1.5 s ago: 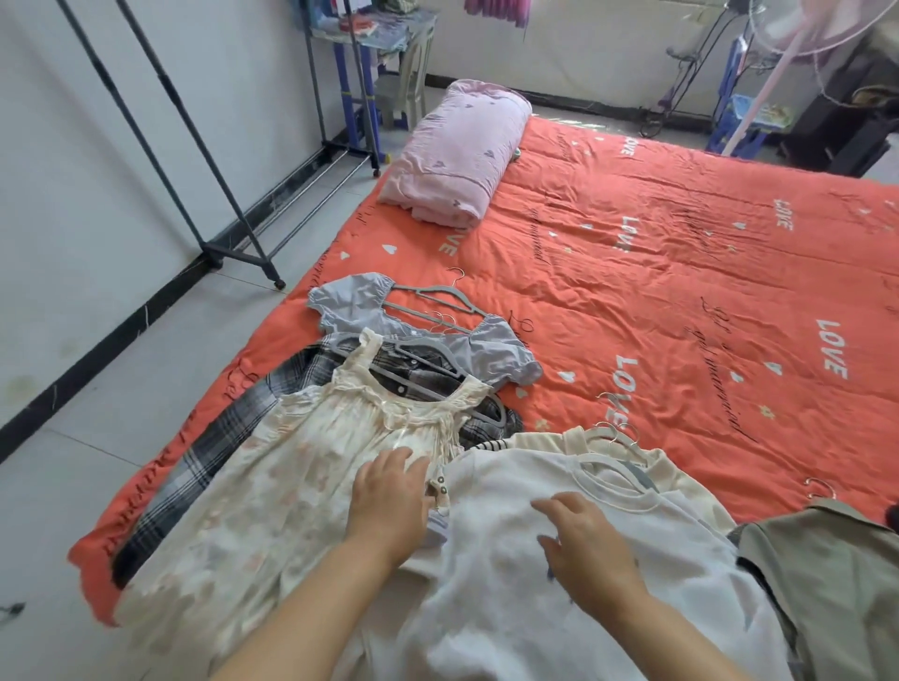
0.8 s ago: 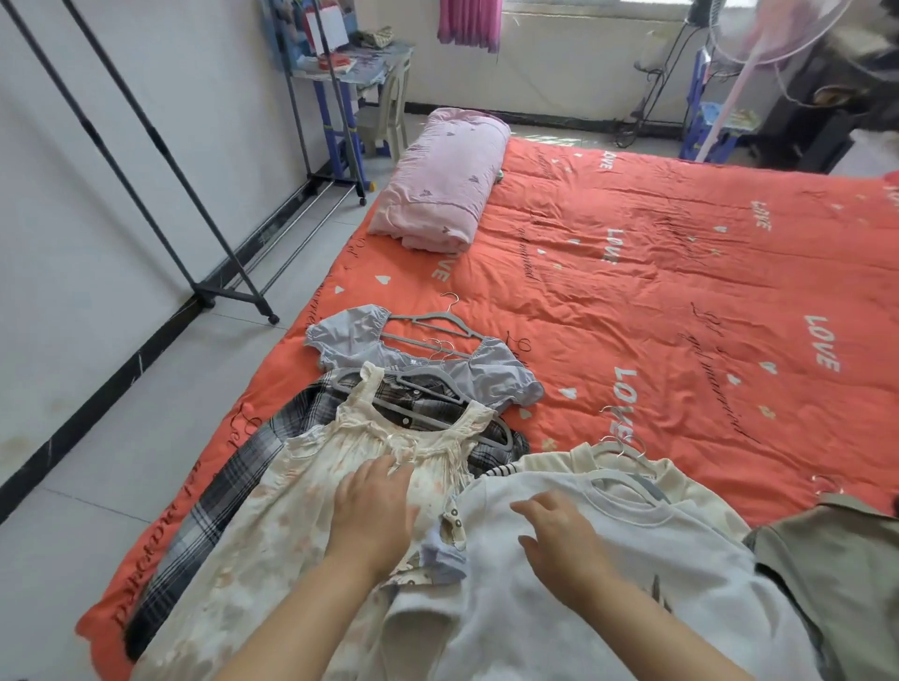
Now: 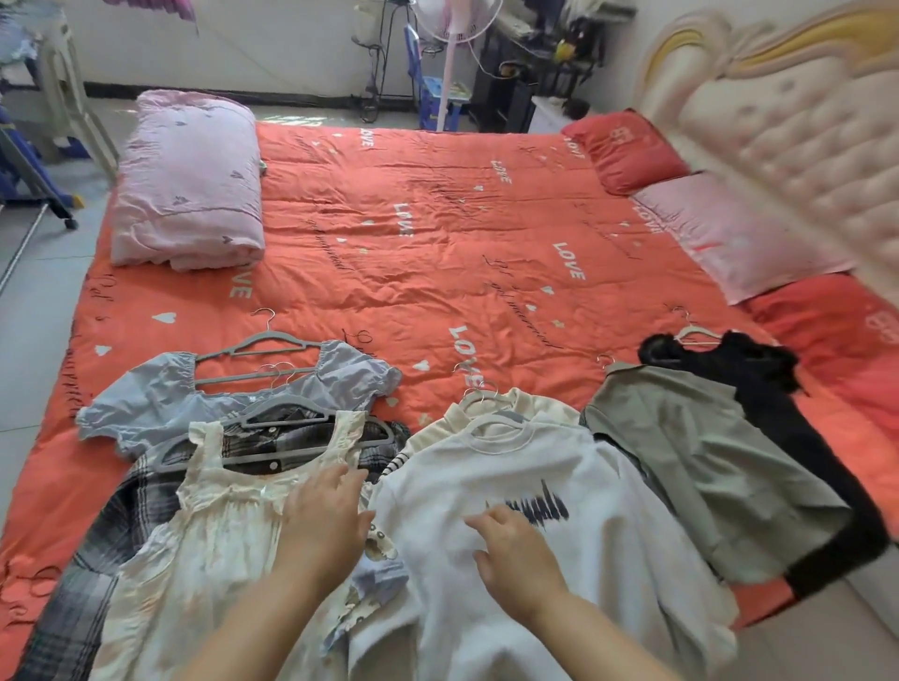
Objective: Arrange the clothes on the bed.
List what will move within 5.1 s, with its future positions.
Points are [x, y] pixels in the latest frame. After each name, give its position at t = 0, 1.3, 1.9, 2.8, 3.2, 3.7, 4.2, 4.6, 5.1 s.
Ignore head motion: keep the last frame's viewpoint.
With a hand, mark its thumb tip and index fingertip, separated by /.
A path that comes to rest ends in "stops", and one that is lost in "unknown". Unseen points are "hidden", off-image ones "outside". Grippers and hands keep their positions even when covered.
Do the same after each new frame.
white sweatshirt with black print: [541, 562] [528, 513] [556, 515] [397, 604] [344, 632] outside outside outside outside
left hand: [374, 496]/[365, 453] [452, 501]/[443, 460] [488, 463]/[474, 425] [245, 467]/[225, 437] [161, 492]/[144, 453] outside outside outside outside/[9, 429]
right hand: [476, 538]/[461, 504] [508, 421]/[507, 417] [543, 421]/[541, 419] [441, 501]/[433, 448] [415, 484]/[450, 389] [287, 530]/[336, 421] [250, 519]/[260, 453] [235, 571]/[191, 501] [243, 500]/[213, 410]

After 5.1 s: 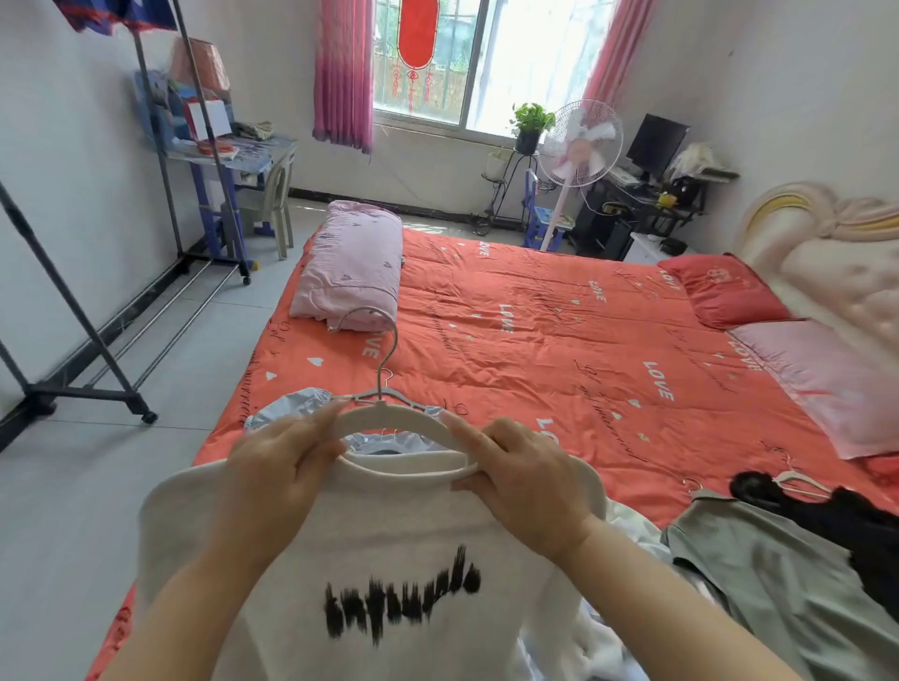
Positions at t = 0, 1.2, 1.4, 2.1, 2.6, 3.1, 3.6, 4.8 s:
white sweatshirt with black print: [400, 604] [642, 376] [626, 380] [567, 433] [549, 438] stops
blue cartoon-print T-shirt: [728, 632] [728, 632] [728, 632] [728, 632] [728, 632] [728, 632] [614, 544] [748, 632]
left hand: [337, 439]/[342, 395] [618, 254]/[616, 228] [603, 276]/[603, 255] [530, 355]/[525, 335] [528, 469]/[516, 442] [535, 531]/[527, 511] [553, 604]/[547, 564] [558, 603]/[565, 546]
right hand: [451, 472]/[448, 409] [732, 278]/[743, 233] [703, 304]/[710, 264] [607, 363]/[608, 330] [592, 472]/[588, 445] [605, 534]/[599, 505] [603, 576]/[597, 557] [666, 628]/[661, 571]

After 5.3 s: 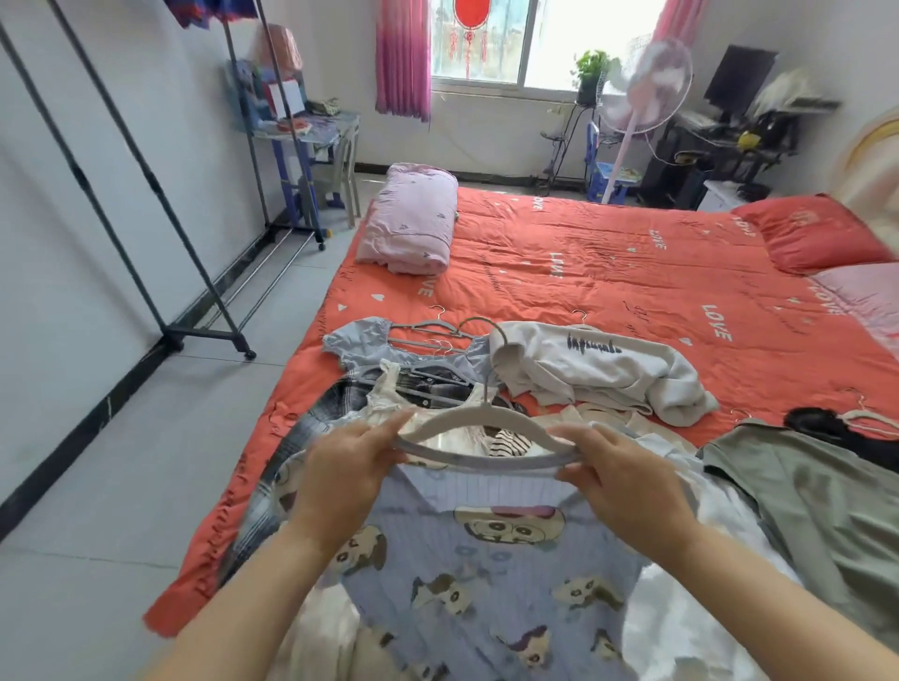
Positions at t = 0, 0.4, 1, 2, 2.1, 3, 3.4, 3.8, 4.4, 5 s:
blue cartoon-print T-shirt: [485, 583] [330, 602] [427, 455] [426, 479] [426, 479] [383, 479] stops
white collared shirt: [695, 590] [695, 590] [695, 590] [695, 590] [695, 590] [695, 590] [695, 590] [695, 590] [643, 459] [702, 411]
left hand: [403, 443]/[414, 404] [232, 399]/[241, 343] [380, 347]/[386, 330] [402, 390]/[398, 376] [402, 392]/[397, 375] [508, 443]/[516, 425] [566, 443]/[573, 432] [602, 449]/[603, 441] [592, 439]/[589, 432] [630, 380]/[629, 362]
right hand: [554, 470]/[553, 425] [442, 428]/[441, 377] [484, 375]/[482, 358] [470, 413]/[472, 400] [473, 412]/[475, 395] [584, 485]/[581, 458] [669, 494]/[660, 477] [663, 440]/[655, 431] [639, 437]/[642, 441] [693, 381]/[696, 380]

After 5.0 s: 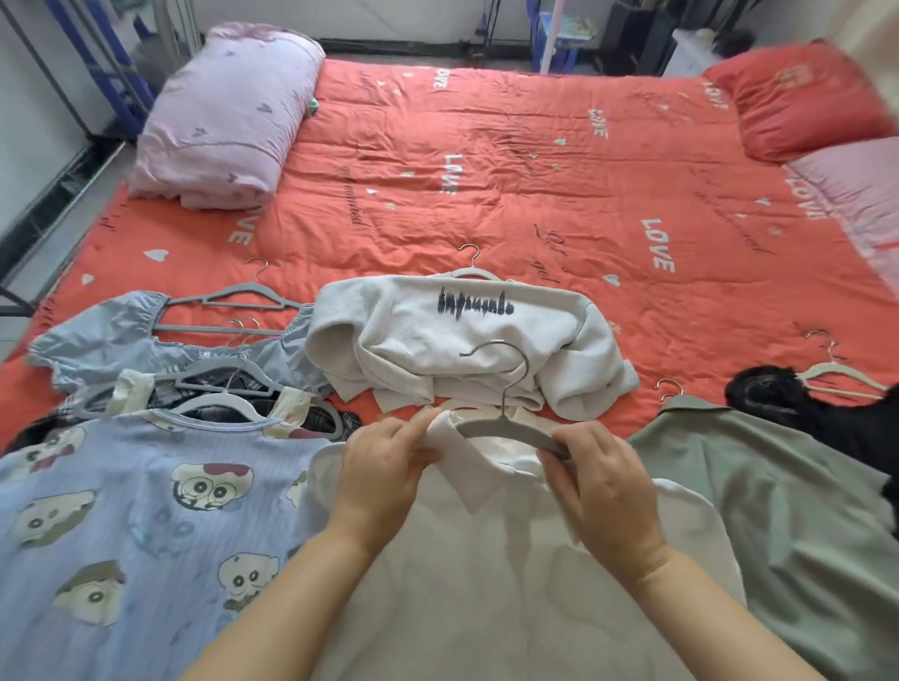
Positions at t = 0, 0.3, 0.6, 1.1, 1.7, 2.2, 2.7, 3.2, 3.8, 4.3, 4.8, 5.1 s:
white collared shirt: [506, 590] [491, 603] outside outside outside outside [209, 639] [117, 567] stops
left hand: [433, 443]/[438, 402] [382, 483]/[401, 430] outside/[93, 644] unknown
right hand: [543, 446]/[550, 440] [561, 496]/[573, 425] outside/[507, 644] unknown

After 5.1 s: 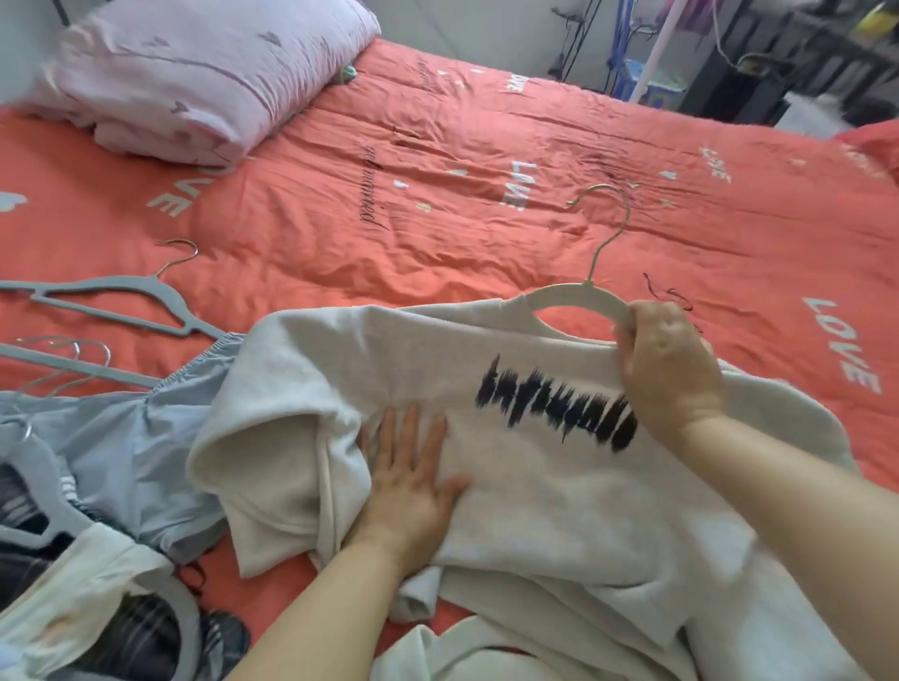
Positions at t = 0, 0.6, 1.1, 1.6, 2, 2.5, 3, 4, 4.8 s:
white sweatshirt with black print: [541, 477] hidden hidden hidden hidden outside outside outside outside

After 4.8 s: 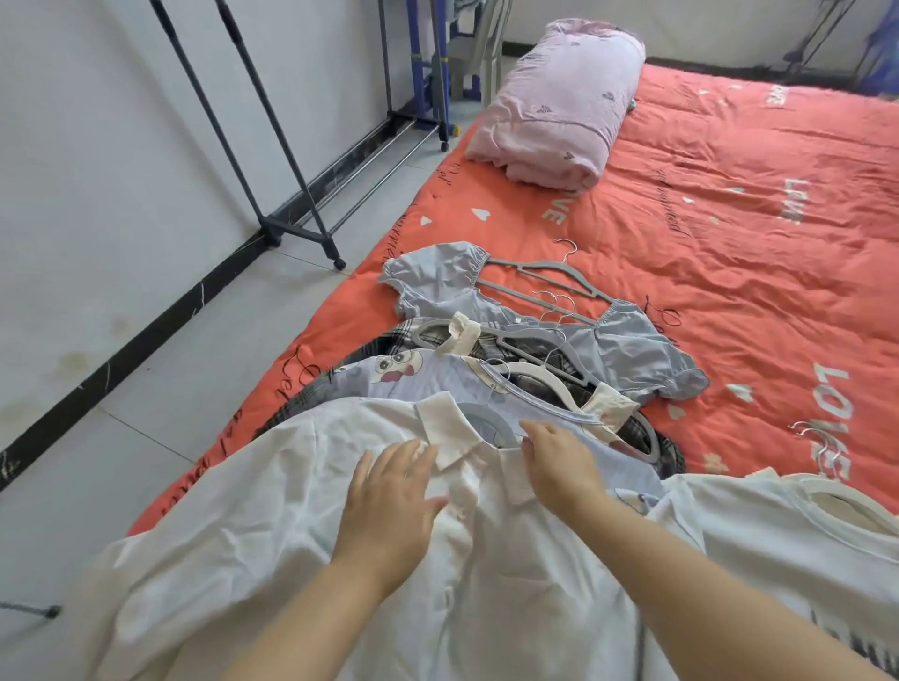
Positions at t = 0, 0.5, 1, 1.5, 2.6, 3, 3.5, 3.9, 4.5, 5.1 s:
white collared shirt: [428, 590] [410, 554] [319, 612] hidden hidden outside outside outside stops
left hand: [442, 489]/[434, 439] [394, 447]/[391, 400] [272, 363]/[297, 319] unknown
right hand: [526, 431]/[520, 409] [491, 420]/[494, 396] [404, 381]/[403, 320] unknown

